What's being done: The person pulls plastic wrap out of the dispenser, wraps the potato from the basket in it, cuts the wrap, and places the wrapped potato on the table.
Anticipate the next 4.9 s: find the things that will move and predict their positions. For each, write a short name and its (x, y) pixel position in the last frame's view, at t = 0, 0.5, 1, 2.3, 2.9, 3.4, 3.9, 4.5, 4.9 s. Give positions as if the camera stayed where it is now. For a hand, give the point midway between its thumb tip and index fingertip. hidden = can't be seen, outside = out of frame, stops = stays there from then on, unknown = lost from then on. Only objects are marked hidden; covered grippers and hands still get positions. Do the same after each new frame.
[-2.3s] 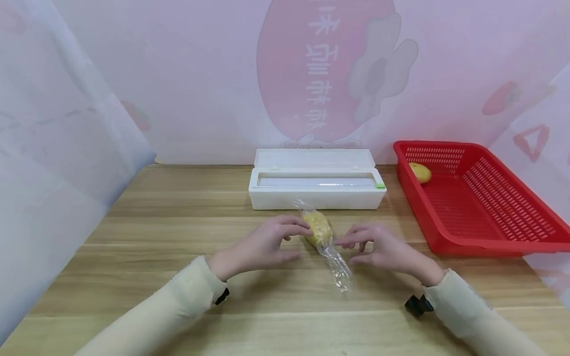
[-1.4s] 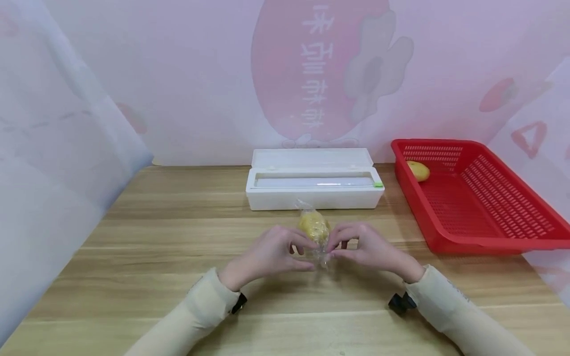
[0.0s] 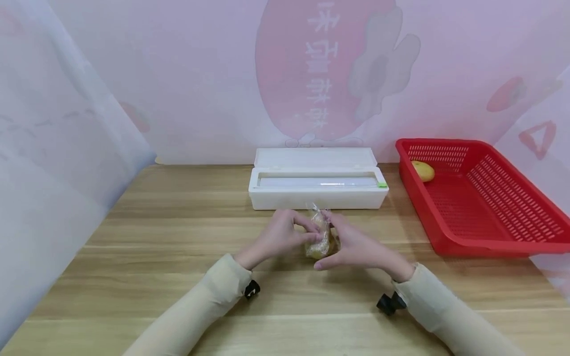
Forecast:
left hand: (310, 237) (305, 231) (308, 225) (307, 238) stops

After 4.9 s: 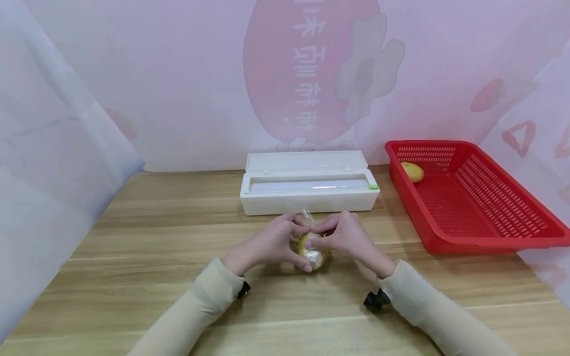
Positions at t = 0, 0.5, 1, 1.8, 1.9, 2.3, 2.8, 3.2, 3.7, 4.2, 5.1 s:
left hand: (301, 246) (305, 250) (282, 227) (304, 241) (306, 242) (304, 246) (294, 250) (294, 272) (299, 272) (296, 247) (303, 250)
right hand: (297, 236) (303, 231) (304, 234) (302, 233) (302, 233) (303, 229) (310, 236) (314, 254) (309, 255) (300, 260) (301, 241)

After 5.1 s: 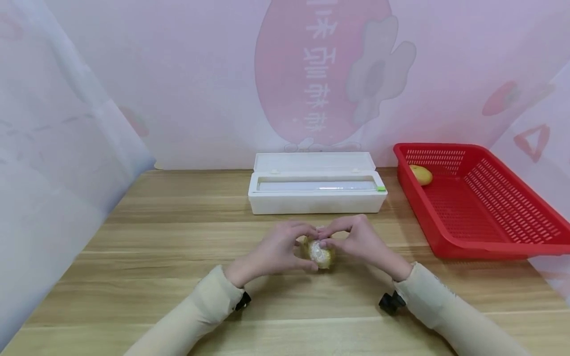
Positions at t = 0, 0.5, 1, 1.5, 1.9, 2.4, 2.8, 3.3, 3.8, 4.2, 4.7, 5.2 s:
left hand: (309, 250) (309, 245) (306, 243) (302, 239) (304, 243) (304, 243) (304, 245) (308, 250) (307, 248) (306, 250) (304, 250) (307, 242)

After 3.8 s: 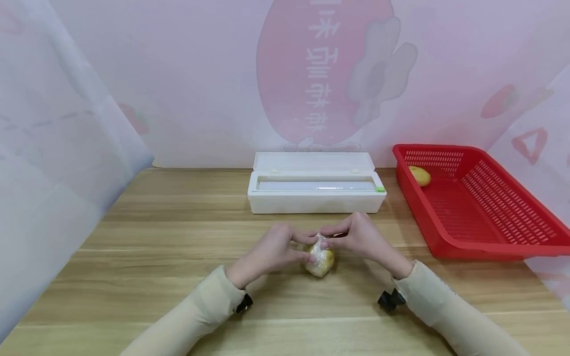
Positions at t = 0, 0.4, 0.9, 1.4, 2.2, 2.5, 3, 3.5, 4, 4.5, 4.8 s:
yellow potato in clear plastic wrap: (319, 257) (317, 257) (317, 253) (322, 250) (317, 244) (317, 244) (317, 235) (317, 243) (312, 252) (308, 254) (307, 254)
left hand: (307, 248) (306, 249) (304, 249) (307, 242) (304, 229) (304, 231) (304, 228) (306, 236) (303, 251) (299, 254) (301, 257)
right hand: (309, 237) (307, 237) (309, 233) (310, 234) (303, 239) (302, 239) (304, 233) (306, 233) (304, 244) (299, 252) (299, 252)

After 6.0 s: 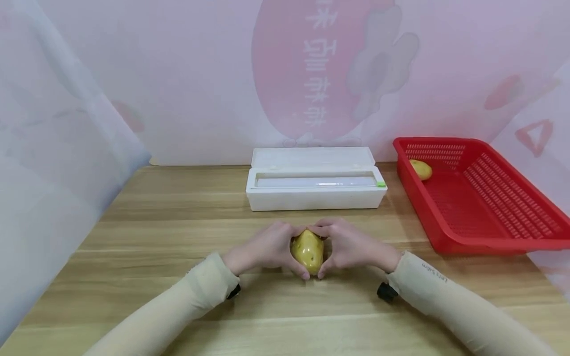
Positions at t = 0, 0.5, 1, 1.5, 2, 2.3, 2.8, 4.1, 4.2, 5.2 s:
yellow potato in clear plastic wrap: (308, 252) (306, 251) (269, 233) (206, 223) (152, 222) (143, 228) stops
left hand: (301, 256) (299, 251) (262, 234) (201, 221) (147, 220) (136, 224) (136, 220) (259, 186) (260, 187) (255, 182)
right hand: (301, 250) (304, 242) (320, 231) (323, 230) (323, 230) (324, 229) (334, 218) (353, 185) stops

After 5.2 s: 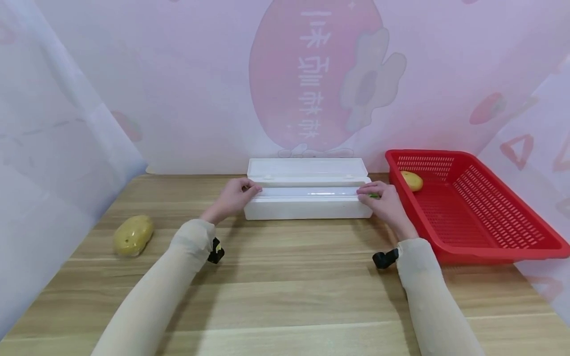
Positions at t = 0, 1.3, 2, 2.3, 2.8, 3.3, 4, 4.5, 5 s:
left hand: (251, 190) (251, 188) (251, 188) (251, 188) (249, 185) (247, 184) (247, 192) (242, 188) (240, 184)
right hand: (346, 193) (334, 190) (339, 189) (339, 189) (340, 189) (345, 188) (346, 189) (343, 190) (343, 184)

